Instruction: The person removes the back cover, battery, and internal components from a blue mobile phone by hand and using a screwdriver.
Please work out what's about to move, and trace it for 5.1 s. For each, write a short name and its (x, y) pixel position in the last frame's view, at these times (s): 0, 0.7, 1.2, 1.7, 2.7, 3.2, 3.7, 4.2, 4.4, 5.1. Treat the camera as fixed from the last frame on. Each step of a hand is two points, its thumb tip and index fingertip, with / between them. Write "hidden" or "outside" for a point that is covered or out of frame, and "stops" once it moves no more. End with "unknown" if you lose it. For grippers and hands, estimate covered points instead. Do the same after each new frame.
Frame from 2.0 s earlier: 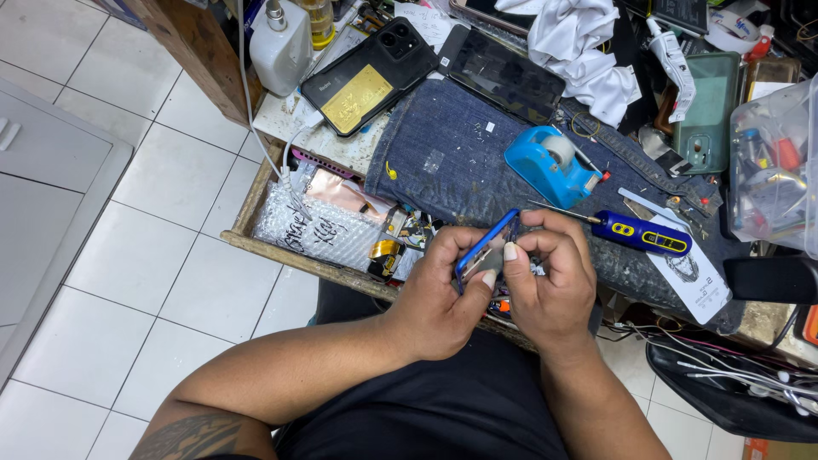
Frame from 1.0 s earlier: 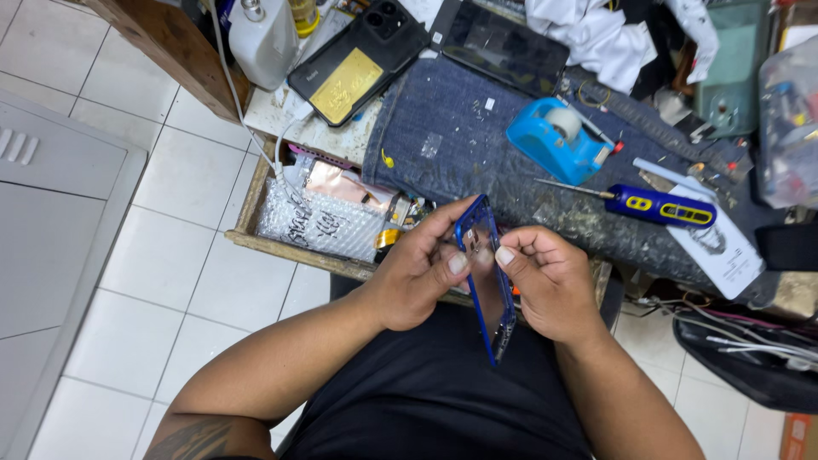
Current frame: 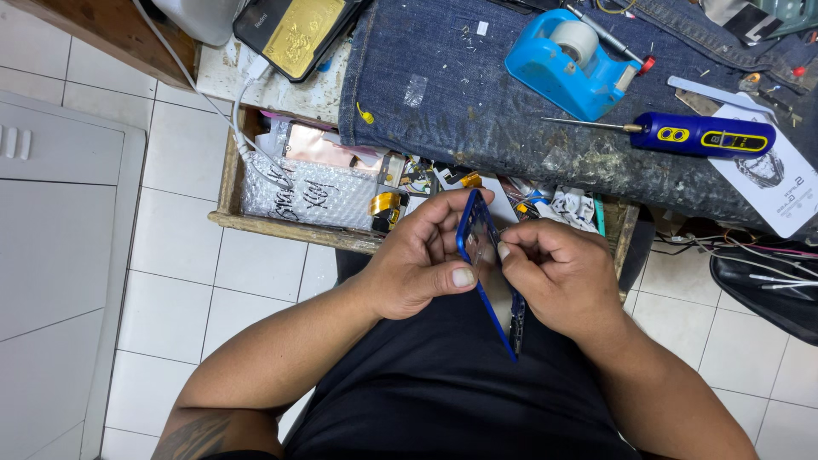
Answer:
left hand: (469, 273)/(489, 195) (480, 282)/(489, 202) (474, 294)/(491, 202) (476, 295)/(493, 204) (475, 304)/(493, 207) (476, 303)/(495, 208) (476, 300)/(496, 208) (477, 304)/(496, 209) (478, 301)/(494, 208) (476, 246)/(499, 176)

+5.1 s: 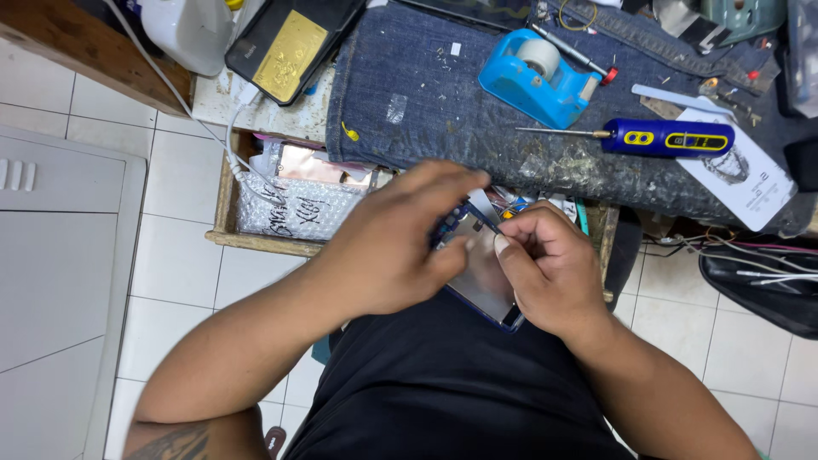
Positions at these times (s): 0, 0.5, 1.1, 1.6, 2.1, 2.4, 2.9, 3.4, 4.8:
blue phone frame: (483, 268) (493, 269) (490, 286) (491, 296) (486, 282) (488, 283) hidden hidden (494, 295)
left hand: (459, 248)/(474, 181) (493, 237)/(496, 218) (487, 274)/(480, 239) (484, 282)/(479, 242) (481, 283)/(476, 263) (487, 292)/(480, 280) (490, 293)/(490, 277) (481, 290)/(490, 269) (479, 275)/(473, 234)
right hand: (502, 241)/(503, 235) (505, 235)/(510, 227) (506, 297)/(502, 273) (504, 300)/(494, 280) (503, 296)/(498, 286) (500, 295)/(501, 286) (495, 287)/(500, 285) (498, 283)/(501, 279) (505, 272)/(495, 268)

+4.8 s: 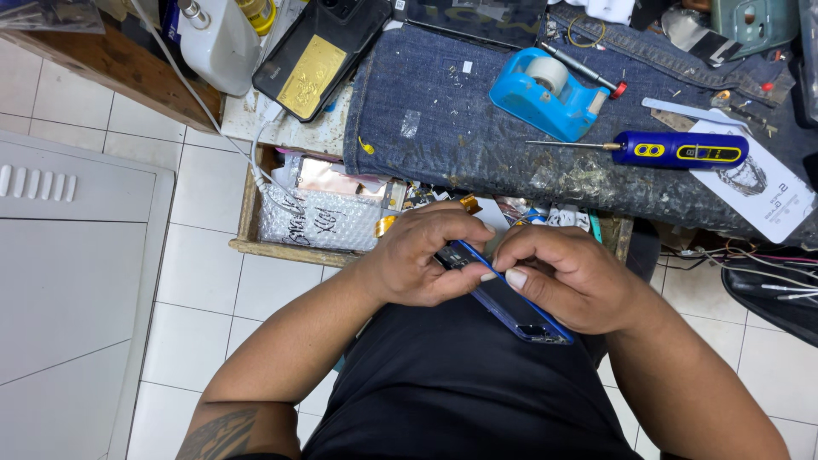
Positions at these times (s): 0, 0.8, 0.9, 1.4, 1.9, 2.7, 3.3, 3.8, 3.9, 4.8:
blue phone frame: (501, 294) (501, 293) (499, 292) (507, 213) (509, 196) stops
left hand: (488, 275)/(481, 234) (486, 271)/(486, 230) (485, 270)/(484, 232) (499, 180)/(522, 69) (511, 163)/(535, 47) stops
right hand: (513, 272)/(503, 269) (508, 272)/(500, 271) (508, 270)/(498, 266) (643, 95)/(637, 64) (600, 90)/(598, 85) (610, 97)/(608, 77) (606, 106)/(612, 78) (607, 99)/(611, 82) (604, 100)/(610, 82) (612, 105)/(608, 73)

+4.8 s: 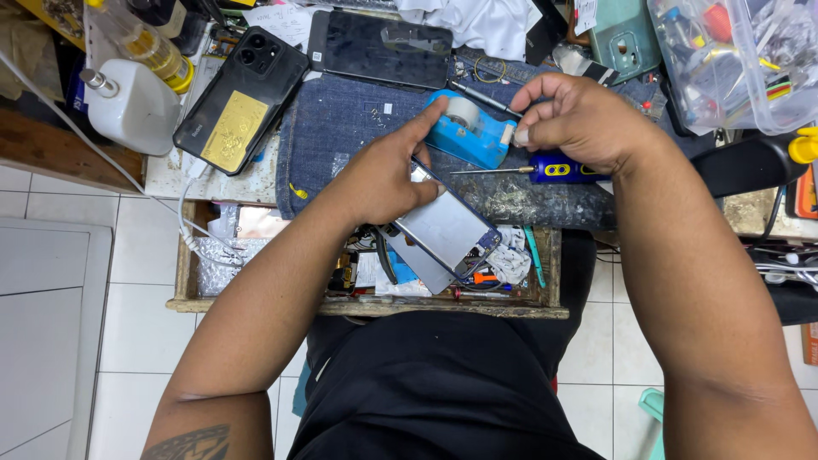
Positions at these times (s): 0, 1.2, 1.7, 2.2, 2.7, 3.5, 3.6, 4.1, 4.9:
blue phone frame: (442, 224) (456, 325) (454, 330) (457, 333) (465, 344) stops
left hand: (437, 194)/(441, 93) (448, 297)/(467, 199) (450, 303)/(468, 206) (454, 304)/(473, 207) (460, 316)/(485, 214) (460, 313)/(483, 214) (459, 313)/(481, 214) (461, 309)/(482, 209) (461, 319)/(481, 210)
right hand: (523, 137)/(515, 110) (478, 292)/(482, 280) (475, 295)/(483, 278) (480, 297)/(494, 278) (491, 309)/(514, 289) (482, 315)/(515, 293) (482, 313)/(514, 292) (482, 308)/(491, 291) (504, 364)/(475, 316)

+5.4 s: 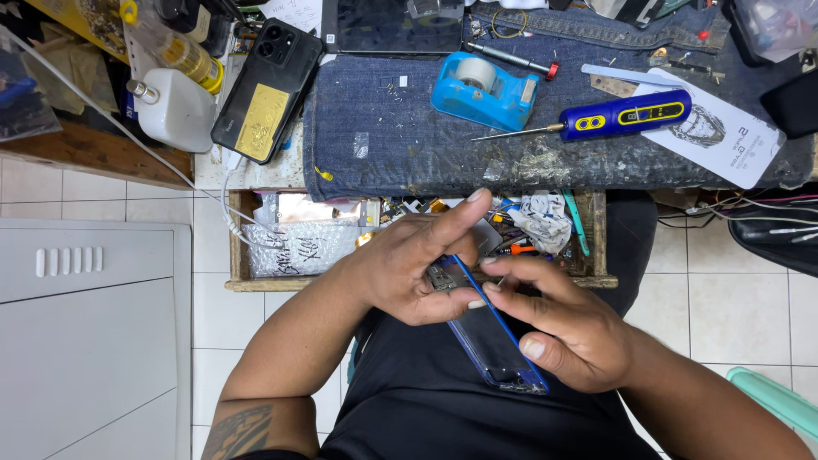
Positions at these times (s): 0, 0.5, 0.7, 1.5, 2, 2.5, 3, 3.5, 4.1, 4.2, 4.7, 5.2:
blue phone frame: (486, 326) (485, 321) (486, 289) (541, 228) (578, 198) (576, 197) (573, 191) (560, 115) (475, 12) (472, 12) (474, 25) (437, 96)
black phone screen assembly: (400, 24) (400, 24) (400, 24) (400, 24) (411, 5) outside outside (410, 8) (446, 110) (444, 111) (433, 111) (427, 117)
left hand: (478, 297)/(480, 193) (475, 292)/(480, 186) (466, 259)/(484, 150) (358, 35)/outside (385, 49)/outside (382, 48)/outside (382, 41)/outside (395, 44)/outside (452, 143)/(447, 82) (454, 145)/(449, 81) (452, 153)/(428, 86) (437, 143)/(426, 84)
right hand: (526, 344)/(492, 291) (524, 348)/(495, 289) (527, 290)/(496, 269) (605, 242)/(536, 209) (640, 216)/(577, 184) (636, 217)/(581, 183) (629, 215)/(583, 174) (598, 172)/(579, 114) (467, 87)/(496, 8) (464, 91)/(493, 13) (467, 110)/(491, 36) (447, 170)/(455, 96)

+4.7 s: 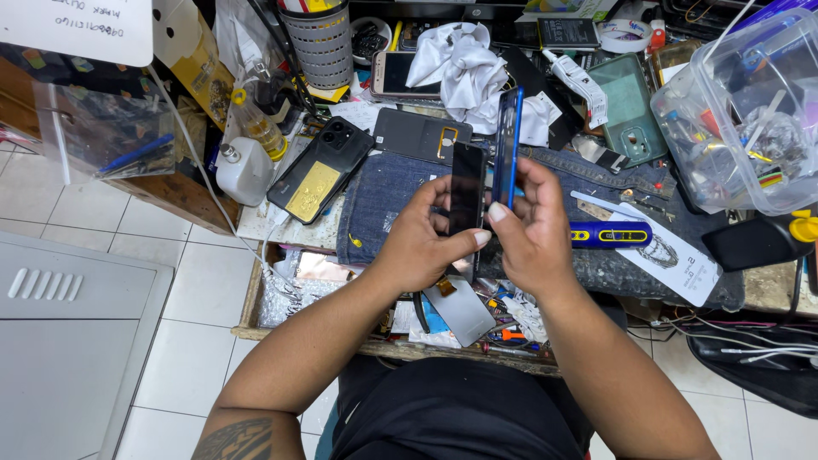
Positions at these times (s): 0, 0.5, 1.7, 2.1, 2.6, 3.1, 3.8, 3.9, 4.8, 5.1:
blue phone frame: (507, 156) (476, 197) (474, 199) (469, 203) (465, 208) (468, 203) (469, 198) (470, 204) (484, 218) (465, 221)
black phone screen assembly: (467, 207) (461, 211) (459, 211) (462, 206) (454, 208) (450, 203) (475, 198) (478, 203) (490, 229) (468, 233)
left hand: (480, 240)/(464, 189) (470, 230)/(464, 187) (468, 229)/(465, 189) (468, 231)/(467, 189) (466, 230)/(462, 188) (472, 222)/(445, 178) (460, 225)/(460, 218) (458, 226)/(456, 208) (438, 238)/(438, 215) (432, 229)/(440, 203)
right hand: (495, 211)/(517, 164) (478, 251)/(488, 199) (480, 250)/(481, 208) (471, 259)/(477, 213) (467, 262)/(477, 217) (483, 251)/(486, 223) (513, 233)/(491, 218) (512, 234)/(487, 224) (533, 237)/(519, 218) (531, 234)/(516, 218)

